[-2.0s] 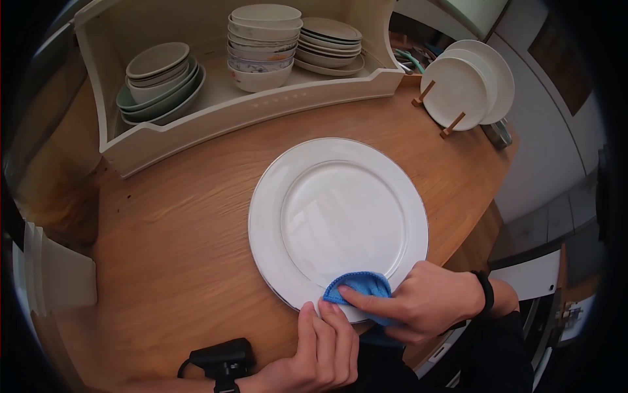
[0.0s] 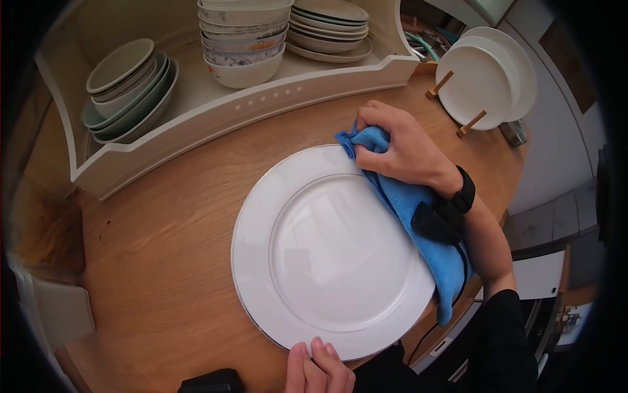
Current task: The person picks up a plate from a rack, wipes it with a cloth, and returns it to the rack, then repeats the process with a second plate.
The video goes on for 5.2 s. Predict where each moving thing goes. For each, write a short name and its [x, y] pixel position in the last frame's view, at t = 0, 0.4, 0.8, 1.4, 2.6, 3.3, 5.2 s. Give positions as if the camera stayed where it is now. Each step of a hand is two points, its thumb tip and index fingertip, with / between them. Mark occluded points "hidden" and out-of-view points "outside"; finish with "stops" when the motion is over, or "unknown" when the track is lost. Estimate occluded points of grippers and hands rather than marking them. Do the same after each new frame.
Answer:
white plate with silver-lined rim: [334, 253] [336, 261] [340, 268] [335, 271] [320, 250] [355, 252] [536, 72]
blue cloth: [410, 216] [412, 255] [302, 290] [412, 275] [395, 277] [446, 235] [438, 239]
left hand: [329, 359]/[322, 343] [326, 361]/[315, 347] [325, 364]/[319, 350] [337, 365]/[318, 349] [336, 372]/[321, 348] [340, 371]/[338, 355] unknown
right hand: [361, 150]/[366, 132] [359, 220]/[341, 192] [345, 320]/[301, 305] [373, 211]/[326, 200] [369, 216]/[311, 217] [444, 132]/[436, 104] [547, 106]/[537, 107]

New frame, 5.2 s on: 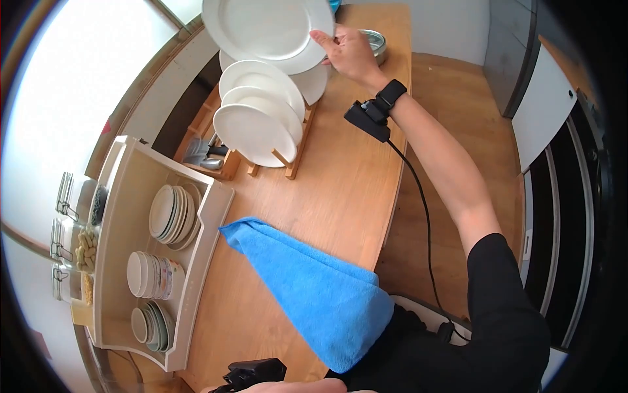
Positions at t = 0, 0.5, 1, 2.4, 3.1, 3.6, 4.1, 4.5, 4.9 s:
white plate with silver-lined rim: [270, 20] [254, 63] [262, 64] hidden [251, 45] stops
large plain white plate: [309, 84] [309, 84] [309, 84] [309, 84] [309, 84] [293, 30] [367, 34] [309, 117] [233, 349]
left hand: [402, 389]/outside [415, 375]/[429, 378] [402, 345]/[412, 341] unknown
right hand: [309, 31]/[313, 41] [292, 66]/[305, 71] [292, 69]/[308, 74] unknown

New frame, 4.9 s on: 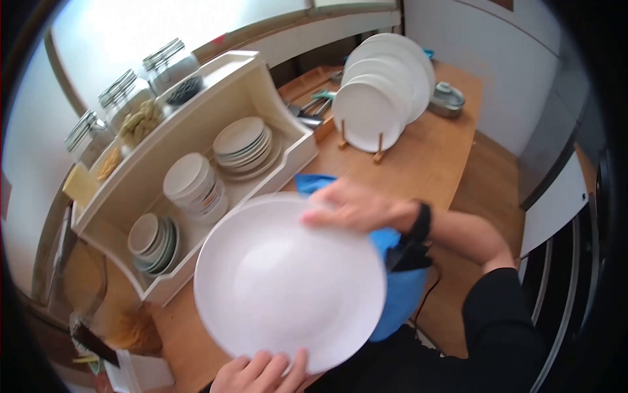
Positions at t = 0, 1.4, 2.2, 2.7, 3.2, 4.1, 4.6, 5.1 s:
large plain white plate: [289, 283] [272, 315] [268, 306] [270, 308] [269, 307] [263, 304] [269, 305] [274, 312]
blue cloth: [400, 290] [400, 290] [340, 252] [356, 284] [354, 287] [359, 268] [375, 291] [371, 331]
left hand: [299, 373]/[304, 353] [294, 380]/[298, 360] [294, 367]/[294, 352] [295, 367]/[293, 355] [294, 357]/[287, 360] [288, 352]/[283, 353] [296, 356]/[295, 347] [298, 356]/[299, 344]
right hand: [304, 217]/[309, 223] [303, 228]/[310, 220] [297, 206]/[289, 202] [298, 271]/[278, 271] [295, 272]/[281, 267] [344, 288]/[308, 282] [355, 314]/[324, 305] [351, 350]/[320, 347]

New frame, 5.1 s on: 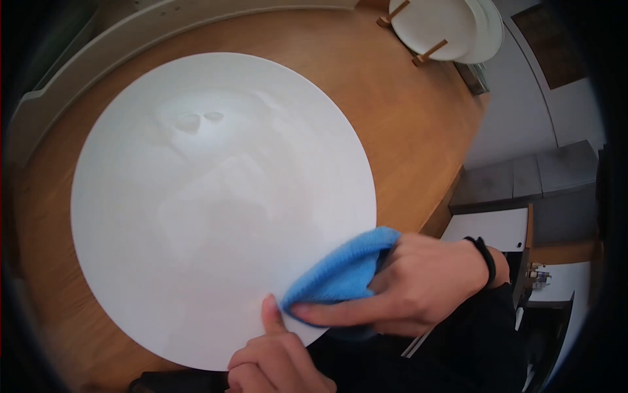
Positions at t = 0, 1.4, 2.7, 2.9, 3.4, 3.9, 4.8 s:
large plain white plate: [224, 209] [214, 188] [215, 188] [215, 187] [212, 192] [202, 199] [206, 195]
blue cloth: [343, 275] [384, 184] [384, 187] [389, 176] [388, 187] [365, 187] [358, 217]
left hand: [263, 331]/[266, 302] [261, 330]/[281, 285] [264, 329]/[285, 283] [260, 336]/[280, 286] [262, 335]/[281, 286] [264, 335]/[275, 289] [258, 334]/[282, 285]
right hand: [366, 319]/[306, 309] [316, 109]/[320, 105] [297, 103]/[325, 91] [311, 81]/[333, 73] [304, 115]/[317, 87] [250, 94]/[250, 71] [236, 134]/[242, 103]

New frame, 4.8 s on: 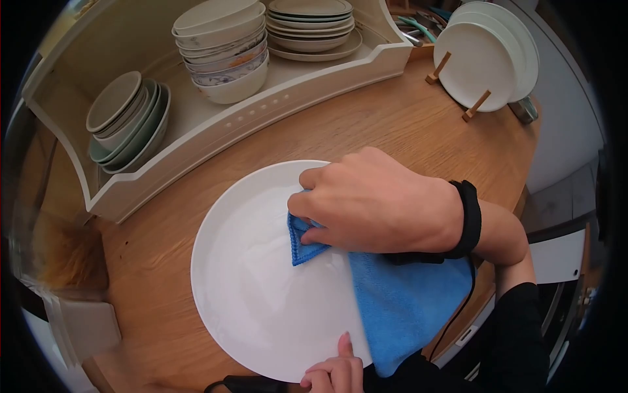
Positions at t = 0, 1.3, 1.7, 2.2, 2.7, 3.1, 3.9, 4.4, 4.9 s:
large plain white plate: [297, 271] [306, 283] [301, 285] [298, 289] [311, 294] [315, 302] [299, 300] [286, 286] [288, 284]
blue cloth: [402, 290] [418, 289] [442, 275] [436, 280] [443, 295] [441, 302] [417, 293] [410, 301] [406, 280]
left hand: [324, 362]/[346, 332] [326, 368]/[339, 340] [331, 367]/[340, 339] [333, 368]/[341, 339] [338, 373]/[348, 346] [343, 384]/[317, 365] [357, 372]/[350, 349] [346, 351]/[346, 336] [345, 346]/[351, 330]
right hand: [320, 233]/[322, 208] [438, 288]/[393, 293] [403, 201]/[368, 217] [327, 207]/[290, 210] [362, 239]/[324, 246] [387, 264]/[353, 271] [350, 243]/[340, 238] [346, 268]/[349, 253] [334, 206]/[336, 195]

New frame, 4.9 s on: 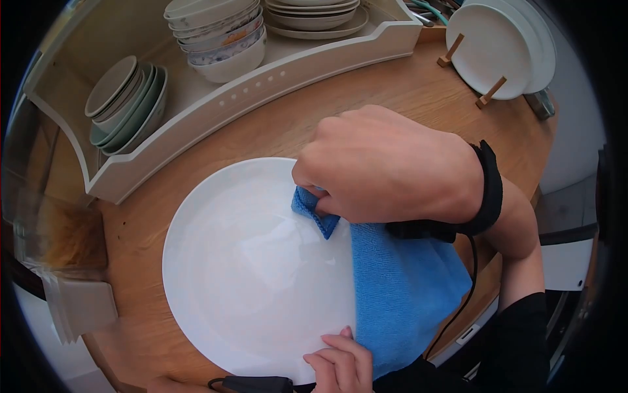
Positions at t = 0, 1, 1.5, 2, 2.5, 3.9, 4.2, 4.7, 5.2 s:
blue cloth: [402, 277] [388, 350] [376, 281] [379, 277] [383, 278] [393, 268] [409, 265] [411, 270] [411, 270]
left hand: [330, 342]/[337, 326] [339, 363]/[325, 341] [339, 359]/[324, 340] [340, 358]/[325, 338] [338, 353]/[326, 335] [335, 348]/[324, 337] [333, 343]/[325, 334] [335, 339]/[335, 327] [334, 345]/[345, 323]
right hand: [327, 190]/[329, 177] [322, 316]/[325, 299] [283, 190]/[289, 176] [295, 176]/[302, 167] [292, 187]/[299, 173] [325, 173]/[332, 160] [358, 172]/[362, 157] [346, 165]/[338, 152] [338, 167]/[330, 148]

